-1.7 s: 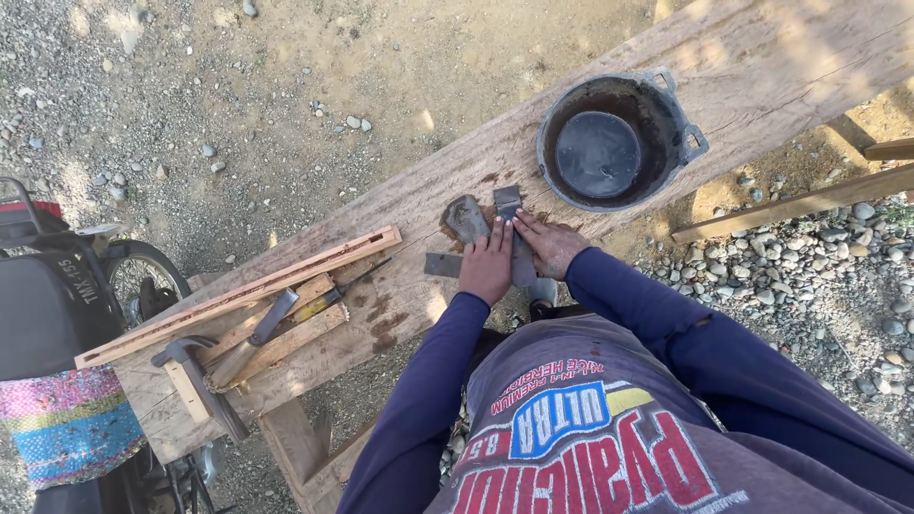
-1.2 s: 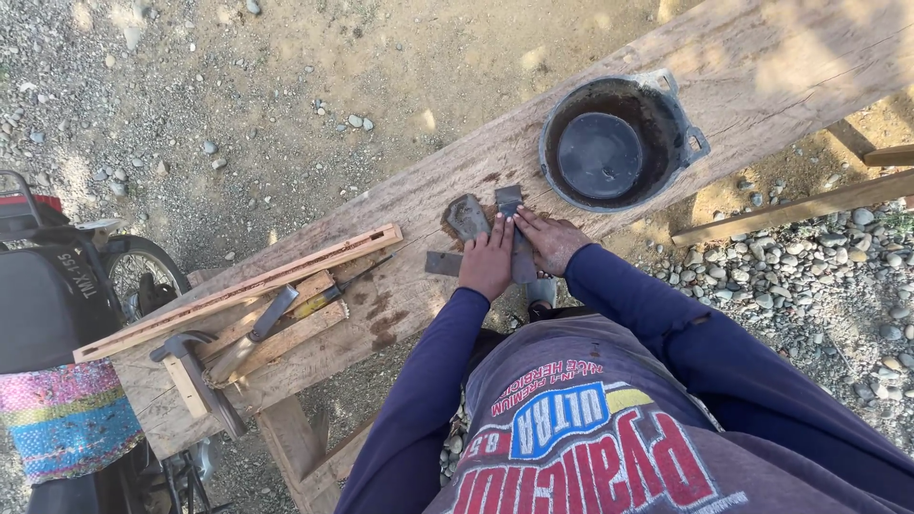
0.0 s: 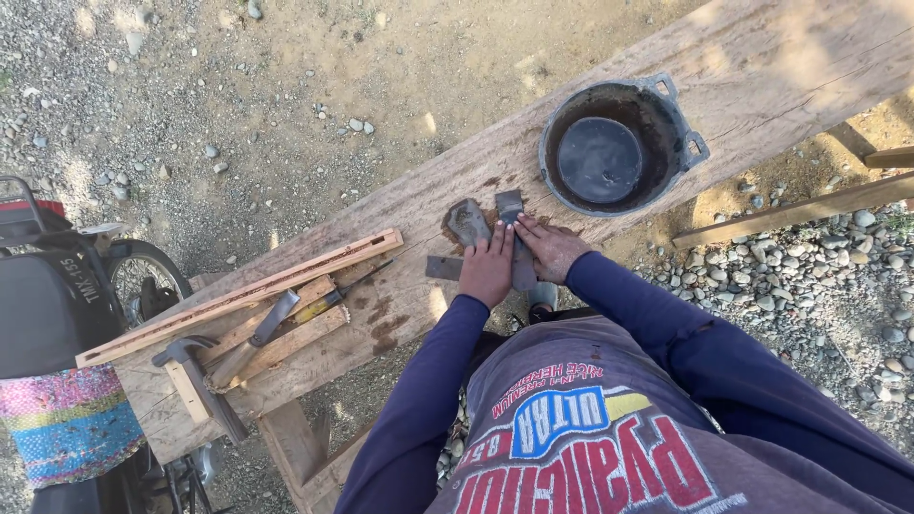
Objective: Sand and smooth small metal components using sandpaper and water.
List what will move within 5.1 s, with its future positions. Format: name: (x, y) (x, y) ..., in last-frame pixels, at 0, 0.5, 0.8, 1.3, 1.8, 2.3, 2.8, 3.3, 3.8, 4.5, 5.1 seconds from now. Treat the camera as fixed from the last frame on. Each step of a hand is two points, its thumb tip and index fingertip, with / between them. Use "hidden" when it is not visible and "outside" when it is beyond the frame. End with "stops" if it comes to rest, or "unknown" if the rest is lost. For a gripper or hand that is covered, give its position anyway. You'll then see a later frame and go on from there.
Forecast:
flat steel plane blade: (520, 251) (519, 250) (521, 276) (519, 247) (521, 276) (524, 267) (522, 260) (523, 262) (525, 269) (523, 260) (522, 255)
left hand: (504, 262)/(507, 225) (503, 260)/(507, 223) (504, 284)/(509, 249) (503, 256)/(506, 220) (506, 283)/(509, 247) (508, 277)/(512, 241) (507, 270)/(510, 235) (507, 273)/(510, 237) (510, 279)/(513, 244) (506, 272)/(510, 235) (506, 267)/(510, 230)
right hand: (537, 264)/(517, 222) (538, 261)/(518, 220) (539, 289)/(519, 245) (538, 259)/(516, 217) (539, 290)/(519, 245) (544, 282)/(521, 239) (540, 271)/(520, 232) (541, 277)/(520, 235) (544, 281)/(522, 239) (543, 270)/(520, 232) (543, 267)/(519, 227)

